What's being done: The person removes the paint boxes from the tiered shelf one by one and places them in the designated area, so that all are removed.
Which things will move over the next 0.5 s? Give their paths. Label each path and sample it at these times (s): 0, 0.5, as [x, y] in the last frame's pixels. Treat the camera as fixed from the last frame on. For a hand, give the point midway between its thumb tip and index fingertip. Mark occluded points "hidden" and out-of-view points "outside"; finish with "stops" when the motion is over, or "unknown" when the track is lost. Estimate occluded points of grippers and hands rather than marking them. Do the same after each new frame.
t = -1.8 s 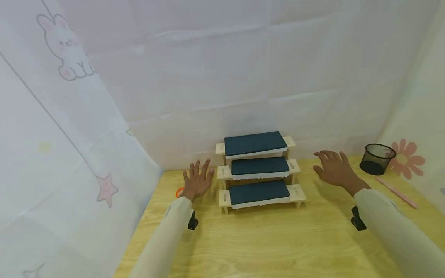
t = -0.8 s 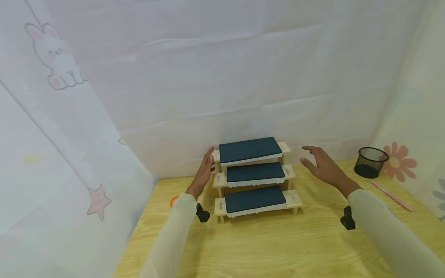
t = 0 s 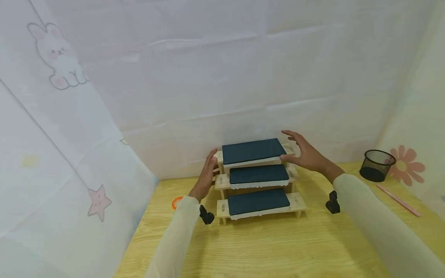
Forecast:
right hand: [277, 145] [268, 148]

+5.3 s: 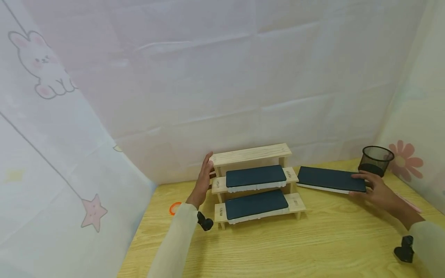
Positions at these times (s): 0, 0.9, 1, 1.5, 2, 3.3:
left hand: [205, 158] [206, 158] [206, 158] [204, 161] [208, 177] [209, 181]
right hand: [347, 184] [339, 191] [339, 191] unknown

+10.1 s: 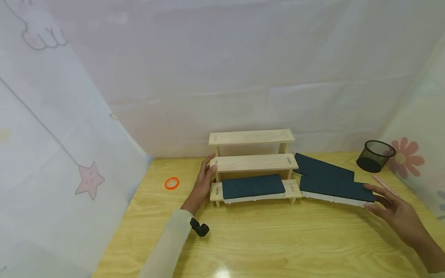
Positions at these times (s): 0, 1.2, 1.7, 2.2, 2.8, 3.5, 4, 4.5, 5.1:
dark teal lidded paint box: [336, 190] [332, 193] [330, 194] stops
right hand: [360, 197] [354, 198] [350, 202] [347, 206] [348, 207] [348, 204] [315, 189] [279, 188] [271, 189]

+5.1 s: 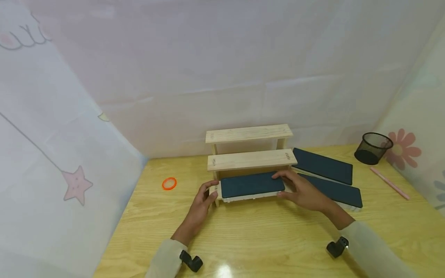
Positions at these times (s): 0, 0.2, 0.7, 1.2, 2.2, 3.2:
dark teal lidded paint box: [252, 185] [253, 185] [258, 183] [284, 178] [334, 192] [342, 213]
right hand: [271, 186] [272, 185] [279, 183] [308, 183] [362, 200] [368, 218]

